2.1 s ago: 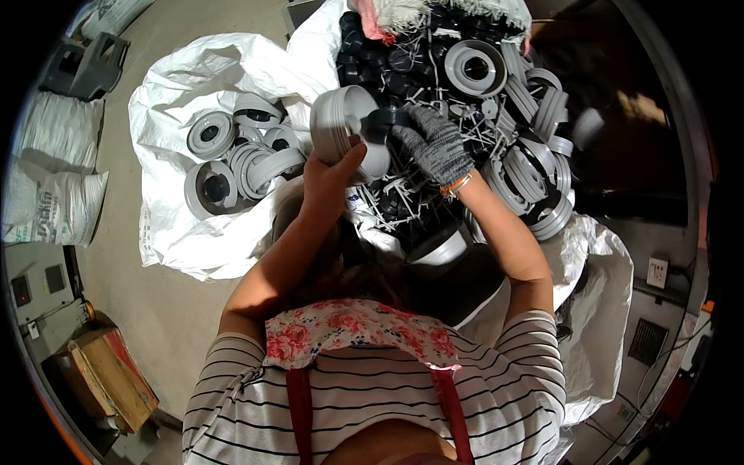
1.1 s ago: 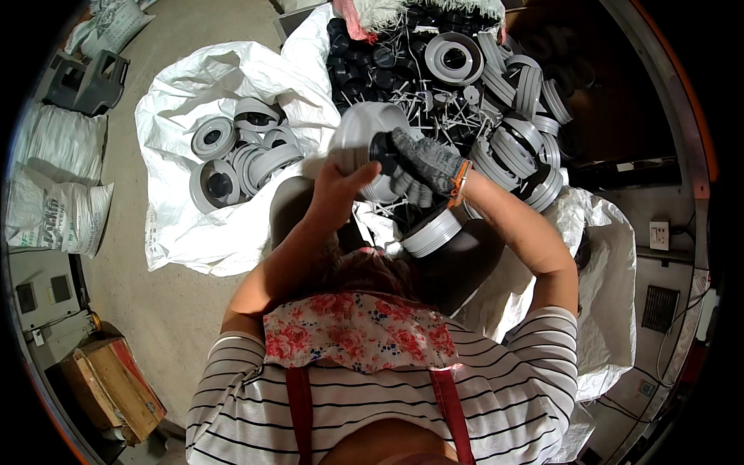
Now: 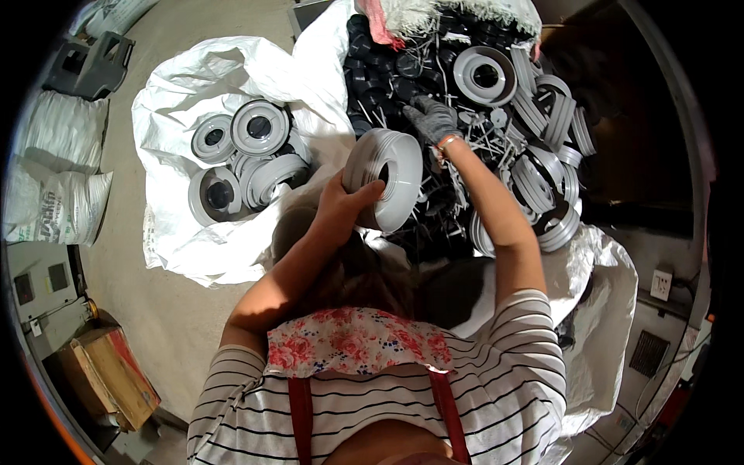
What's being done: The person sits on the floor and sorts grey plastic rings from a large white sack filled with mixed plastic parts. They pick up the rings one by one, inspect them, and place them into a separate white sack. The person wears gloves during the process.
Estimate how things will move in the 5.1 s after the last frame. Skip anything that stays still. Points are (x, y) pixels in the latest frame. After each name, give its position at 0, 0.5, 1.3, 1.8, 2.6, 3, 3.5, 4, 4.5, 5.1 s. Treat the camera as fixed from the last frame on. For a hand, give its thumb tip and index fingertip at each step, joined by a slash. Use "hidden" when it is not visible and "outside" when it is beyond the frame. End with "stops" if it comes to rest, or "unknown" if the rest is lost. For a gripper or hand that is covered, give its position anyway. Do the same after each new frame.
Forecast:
grey plastic ring: (384, 179) (372, 170) (401, 187) (388, 163) (247, 145) stops
grey plastic ring: (485, 76) (485, 76) (485, 76) (485, 76) (485, 76) (473, 85) (382, 146) (376, 142) (419, 173) (420, 181)
black plastic cap: (416, 109) (417, 126) (410, 182) (409, 171) (246, 146) stops
black plastic cap: hidden hidden hidden hidden hidden hidden (415, 105) (405, 118) (424, 172) (426, 182)
left hand: (379, 184)/(378, 177) (381, 173)/(375, 170) (401, 209)/(405, 201) (400, 213)/(388, 189) (393, 165)/(377, 140) (382, 150)/(383, 156) (385, 153)/(384, 150) (387, 143)/(385, 139) (404, 179)/(414, 169) (409, 188)/(418, 181)
right hand: (404, 110)/(414, 102) (427, 123)/(424, 112) (410, 226)/(418, 169) (401, 199)/(408, 198) (409, 198)/(405, 147) (454, 121)/(460, 103) (407, 105)/(416, 97) (402, 127)/(412, 85) (437, 187)/(414, 172) (433, 203)/(418, 182)

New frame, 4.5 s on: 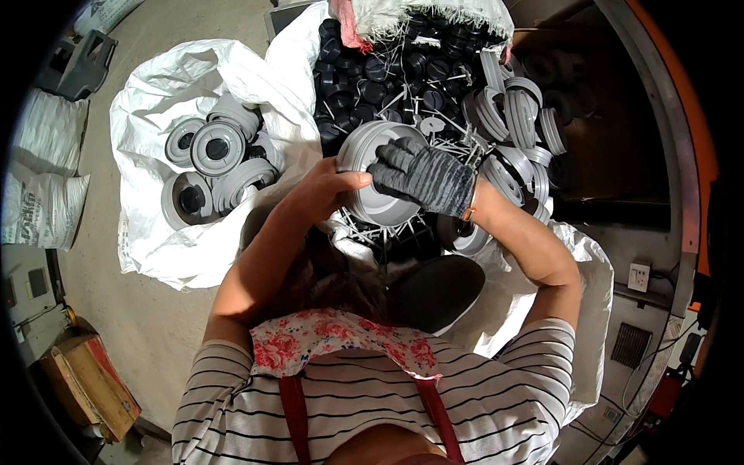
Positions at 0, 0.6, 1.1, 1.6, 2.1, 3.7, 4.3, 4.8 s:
grey plastic ring: (382, 172) (385, 181) (387, 196) (215, 132) (215, 140) stops
grey plastic ring: (520, 117) (520, 117) (520, 117) (523, 119) (418, 180) (387, 152) (386, 152) (356, 132)
black plastic cap: (389, 172) (392, 183) (388, 198) (208, 133) (214, 139) stops
black plastic cap: hidden hidden hidden hidden hidden (397, 148) (397, 154) (313, 142)
left hand: (365, 176)/(376, 168) (371, 185)/(381, 179) (386, 191)/(393, 184) (286, 133)/(232, 99) (396, 211)/(425, 172) (378, 164)/(384, 155) (385, 172)/(386, 153) (364, 172)/(336, 128)
right hand: (400, 185)/(376, 170) (397, 201)/(381, 181) (392, 217)/(387, 182) (509, 102)/(530, 103) (427, 224)/(412, 181) (388, 167)/(397, 120) (395, 149)/(401, 155) (376, 133)/(379, 149)

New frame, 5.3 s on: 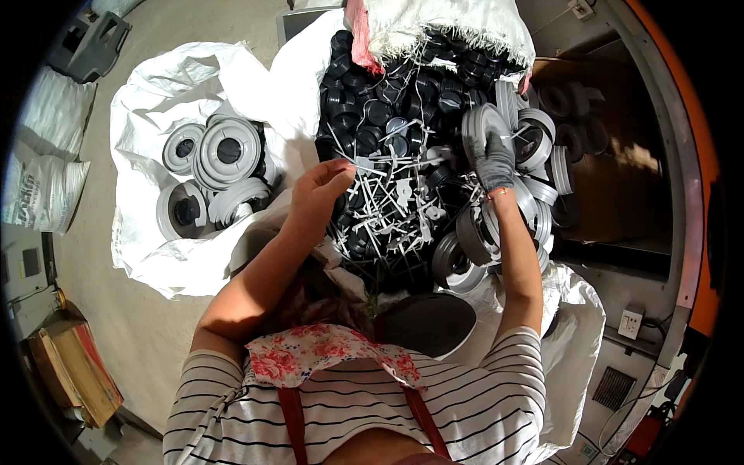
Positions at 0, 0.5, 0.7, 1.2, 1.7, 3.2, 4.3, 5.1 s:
grey plastic ring: (487, 137) (366, 170) (346, 163) (379, 177) (380, 180) (250, 163) stops
grey plastic ring: hidden (495, 153) (495, 153) (495, 153) (495, 153) (378, 178) (385, 192) (387, 187)
black plastic cap: hidden hidden (430, 116) (395, 171) (394, 174) (250, 162) stops
left hand: (357, 176)/(344, 155) (348, 171)/(345, 162) (347, 173)/(334, 160) (369, 195)/(379, 185) (377, 209)/(382, 182) (369, 201)/(355, 181) (368, 206)/(384, 188) (380, 225)/(379, 199)
right hand: (476, 148)/(491, 133) (413, 103)/(434, 101) (404, 116)/(418, 109) (386, 197)/(393, 146) (389, 201)/(400, 198) (456, 112)/(448, 85) (394, 219)/(386, 174) (380, 201)/(394, 177)

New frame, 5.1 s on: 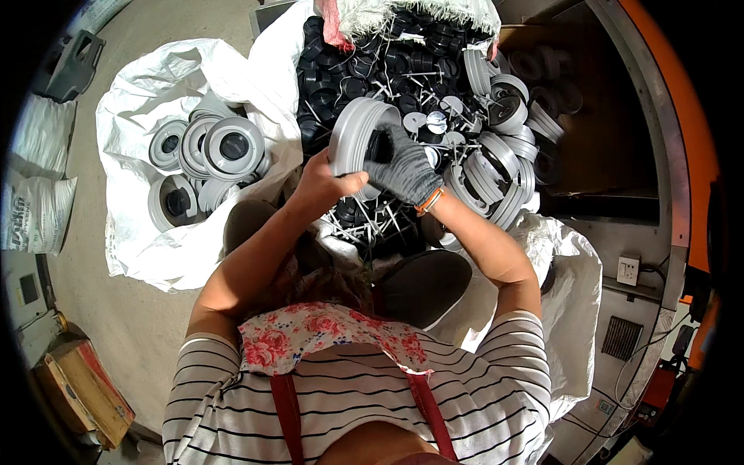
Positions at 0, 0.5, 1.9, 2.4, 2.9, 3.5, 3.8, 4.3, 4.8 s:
grey plastic ring: (367, 146) (219, 116) (238, 135) stops
grey plastic ring: (470, 186) (468, 192) (375, 152) (374, 163) (295, 99) (160, 126) stops
grey plastic ring: hidden hidden (465, 195) (465, 195) (465, 195) (401, 201) (339, 146) (375, 157) (372, 167)
black plastic cap: (380, 145) (215, 124) (237, 137) stops
black plastic cap: hidden hidden (382, 153) (386, 161) (281, 138) (159, 126) stops
black plastic cap: hidden hidden hidden hidden hidden hidden (430, 135) (386, 157) (386, 165)
left hand: (364, 180)/(360, 159) (321, 134)/(292, 112) (361, 155)/(371, 154) (366, 170)/(375, 150) (336, 147)/(296, 118) (379, 195)/(381, 172) (345, 148)/(338, 141) (367, 159)/(374, 154) (371, 177)/(376, 150)
right hand: (361, 157)/(373, 138) (464, 164)/(480, 157) (382, 150)/(388, 133) (376, 177)/(383, 141) (407, 160)/(422, 155) (415, 168)/(412, 153) (417, 140)/(426, 128) (381, 179)/(387, 134) (381, 160)/(389, 160)

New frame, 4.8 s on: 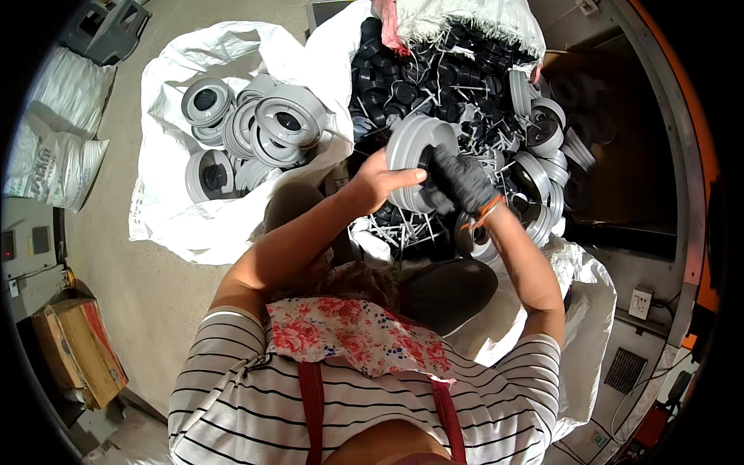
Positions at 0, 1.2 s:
grey plastic ring: (422, 163) (220, 104)
grey plastic ring: (477, 236) (473, 209)
black plastic cap: (432, 164) (224, 106)
left hand: (418, 174)/(423, 150) (418, 193)/(414, 143)
right hand: (426, 159)/(432, 161) (471, 210)/(464, 193)

